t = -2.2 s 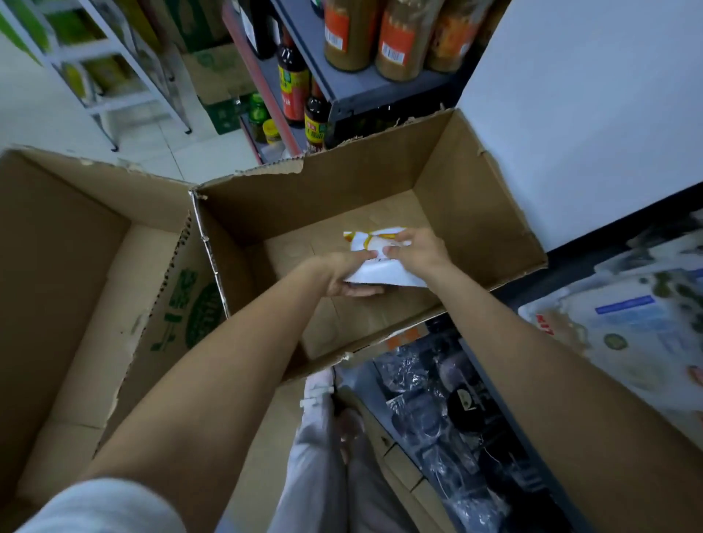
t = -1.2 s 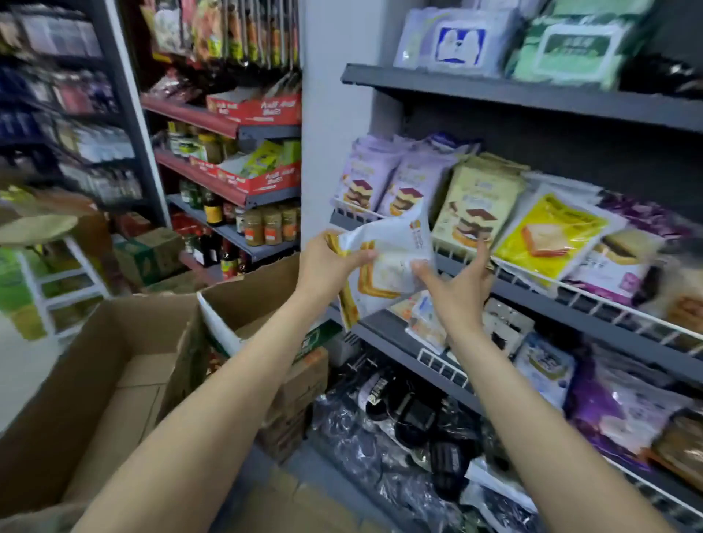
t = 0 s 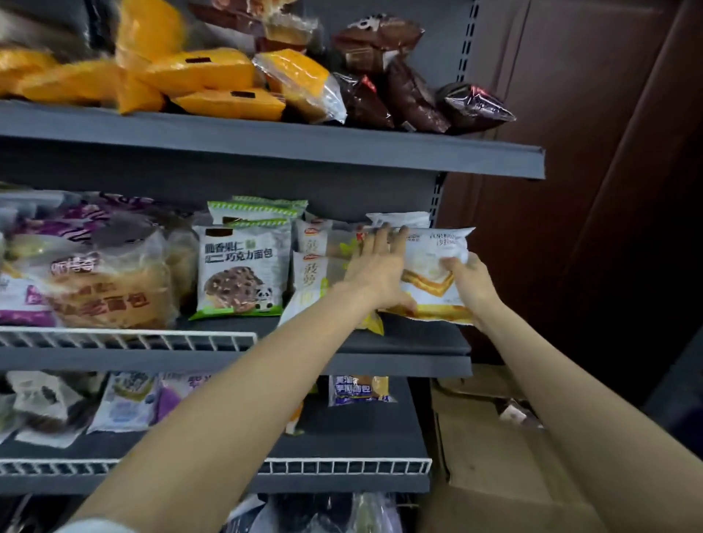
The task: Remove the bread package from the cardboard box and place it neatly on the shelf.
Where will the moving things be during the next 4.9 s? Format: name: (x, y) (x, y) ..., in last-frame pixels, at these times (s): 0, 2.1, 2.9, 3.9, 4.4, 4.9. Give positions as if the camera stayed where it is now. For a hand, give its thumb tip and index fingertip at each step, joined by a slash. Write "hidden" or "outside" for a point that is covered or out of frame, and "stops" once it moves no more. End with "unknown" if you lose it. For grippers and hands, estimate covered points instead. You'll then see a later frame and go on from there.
white toast bread package: (431, 275) (407, 257) stops
white and yellow pineapple bread package: (321, 292) (321, 292) (335, 288) (324, 274) (335, 277) (325, 277)
left hand: (417, 304)/(403, 221) (414, 214)/(414, 204) (320, 323)/(325, 249) (329, 212)/(330, 211) (332, 223)/(327, 216) (334, 211)/(336, 207)
right hand: (443, 258)/(446, 256) (395, 280)/(441, 219) (336, 303)/(352, 254) (331, 291)/(342, 233) (330, 292)/(335, 237) (332, 286)/(333, 231)

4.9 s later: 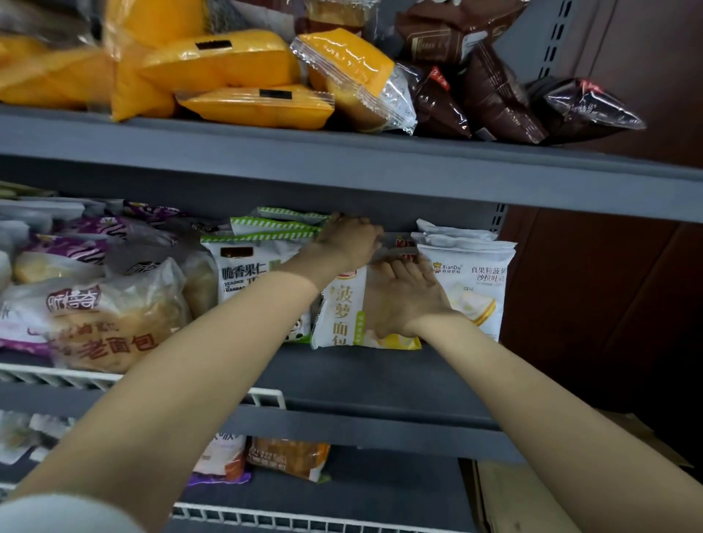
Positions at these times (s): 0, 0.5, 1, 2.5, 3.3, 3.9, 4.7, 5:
green-trimmed chocolate bread package: (250, 275) (257, 287) (274, 294) (289, 280) (285, 283) (277, 283) (280, 278) (280, 278)
clear bag of brown bread: (104, 321) (104, 321) (104, 321) (104, 321) (104, 321) (104, 321) (120, 319) (130, 319)
left hand: (380, 234)/(381, 226) (310, 253)/(315, 222) (270, 310)/(263, 223) (267, 296)/(284, 220) (276, 210)/(277, 201) (266, 200)/(265, 207) (101, 378)/(147, 263) (124, 355)/(164, 266)
right hand: (374, 326)/(377, 257) (346, 334)/(370, 260) (314, 274)/(328, 239) (292, 292)/(307, 215) (277, 269)/(305, 215) (278, 263)/(288, 212) (121, 344)/(154, 241) (146, 346)/(191, 296)

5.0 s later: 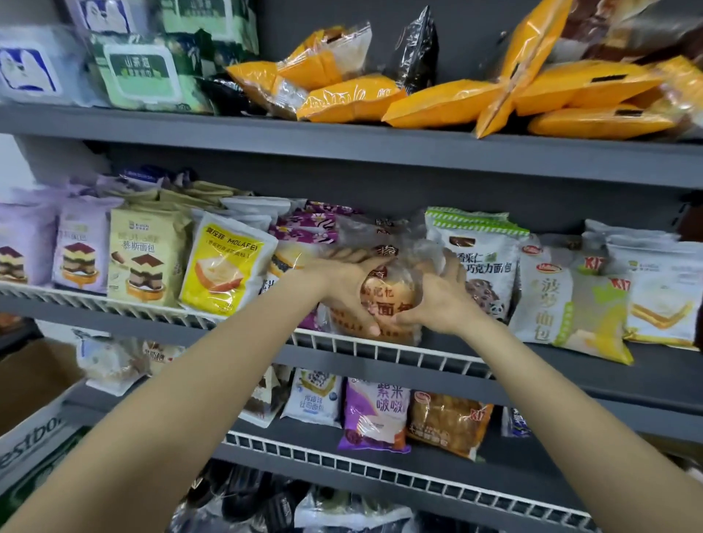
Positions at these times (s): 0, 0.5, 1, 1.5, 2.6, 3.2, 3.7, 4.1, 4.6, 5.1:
purple and white rice bread package: (288, 266) (288, 266) (288, 266) (289, 279) (293, 269) (299, 263) (303, 262) (306, 261) (295, 262) (308, 262)
yellow toast package: (223, 266) (223, 266) (223, 266) (223, 266) (223, 266) (223, 266) (223, 266) (223, 266) (223, 266) (211, 276)
left hand: (380, 326)/(389, 255) (364, 245)/(354, 250) (365, 233)/(355, 243) (282, 243)/(290, 217) (263, 200)/(263, 191) (297, 195)/(303, 202) (321, 197)/(320, 207) (305, 190)/(311, 199) (277, 202)/(291, 195) (192, 301)/(221, 219)
right hand: (391, 320)/(409, 281) (398, 257)/(406, 279) (387, 251)/(396, 262) (294, 252)/(302, 225) (275, 302)/(301, 228) (295, 274)/(301, 221) (297, 278)/(306, 220) (302, 274)/(310, 222) (277, 268)/(297, 201) (208, 302)/(236, 229)

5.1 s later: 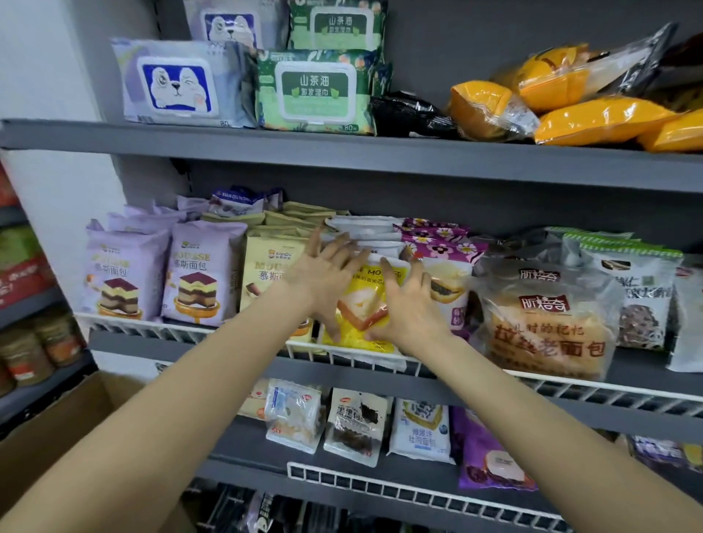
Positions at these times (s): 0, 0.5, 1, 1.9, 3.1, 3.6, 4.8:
left hand: (342, 336)/(364, 244) (355, 322)/(354, 234) (357, 239)/(346, 231) (357, 217)/(361, 224) (263, 316)/(269, 226) (256, 268)/(260, 217) (238, 194)/(250, 194)
right hand: (360, 336)/(383, 255) (363, 313)/(379, 237) (361, 320)/(384, 243) (353, 293)/(369, 224) (265, 314)/(282, 223) (268, 315)/(284, 233) (242, 241)/(248, 192)

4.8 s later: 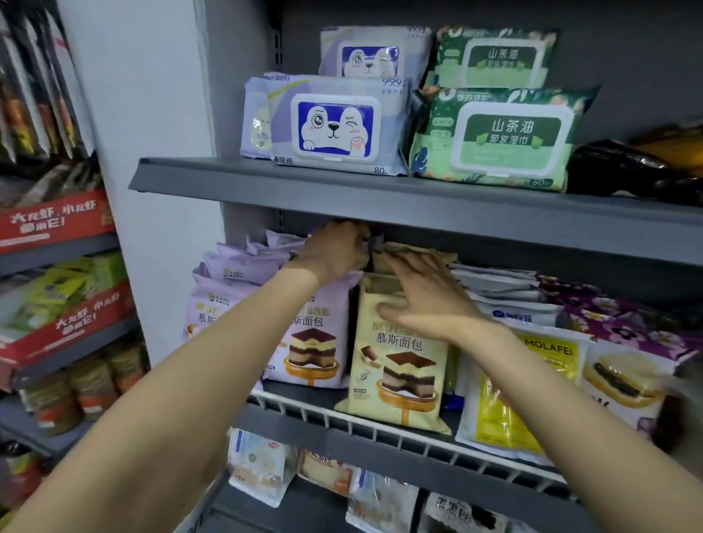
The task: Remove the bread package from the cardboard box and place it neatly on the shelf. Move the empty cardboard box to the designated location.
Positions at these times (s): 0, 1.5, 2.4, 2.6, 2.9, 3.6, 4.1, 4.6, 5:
lavender mousse bread package: (316, 335) (303, 327) (305, 323) (305, 323) (305, 323) (307, 327) (286, 333) hidden hidden
lavender mousse bread package: (216, 313) (225, 327) (228, 326) (237, 319) (235, 321) (247, 323) (239, 316) (239, 316) hidden
left hand: (355, 241)/(363, 240) (252, 319)/(244, 245) (239, 282)/(227, 261) (242, 277)/(234, 260) (232, 280)/(202, 231) (250, 334)/(270, 257) (175, 330)/(186, 311) outside outside
right hand: (372, 304)/(376, 243) (307, 368)/(322, 294) (224, 346)/(237, 258) (244, 346)/(263, 262) (238, 346)/(260, 257) (286, 328)/(311, 251) (200, 343)/(203, 325) outside outside

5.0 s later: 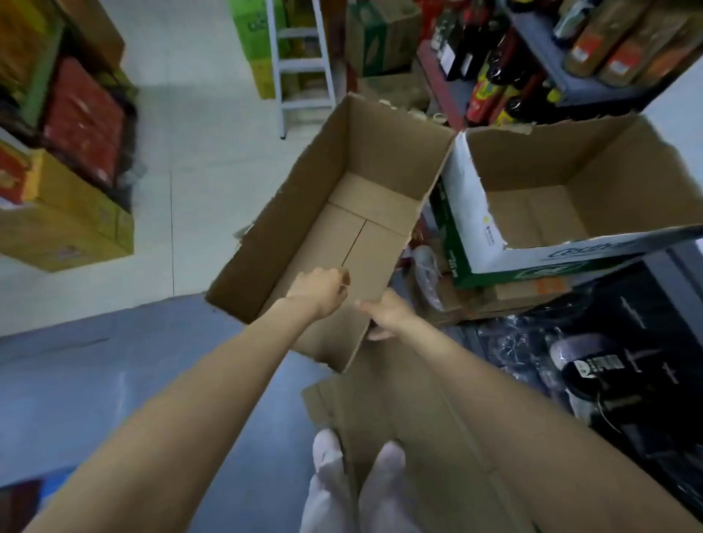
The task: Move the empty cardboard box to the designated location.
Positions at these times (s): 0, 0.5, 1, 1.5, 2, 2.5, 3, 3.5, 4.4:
brown cardboard box: (341, 225) (254, 253) outside outside outside outside outside outside hidden
white and green cardboard box: (566, 203) (566, 203) (566, 203) (566, 203) (566, 203) (566, 203) (566, 203) (566, 203) (521, 207)
left hand: (342, 283)/(346, 280) (252, 348)/(242, 335) outside outside outside outside outside (189, 262)/(200, 256) (440, 188)/(458, 177)
right hand: (356, 304)/(374, 296) (329, 275)/(338, 277) outside outside outside outside outside (257, 264)/(256, 253) (481, 231)/(477, 229)

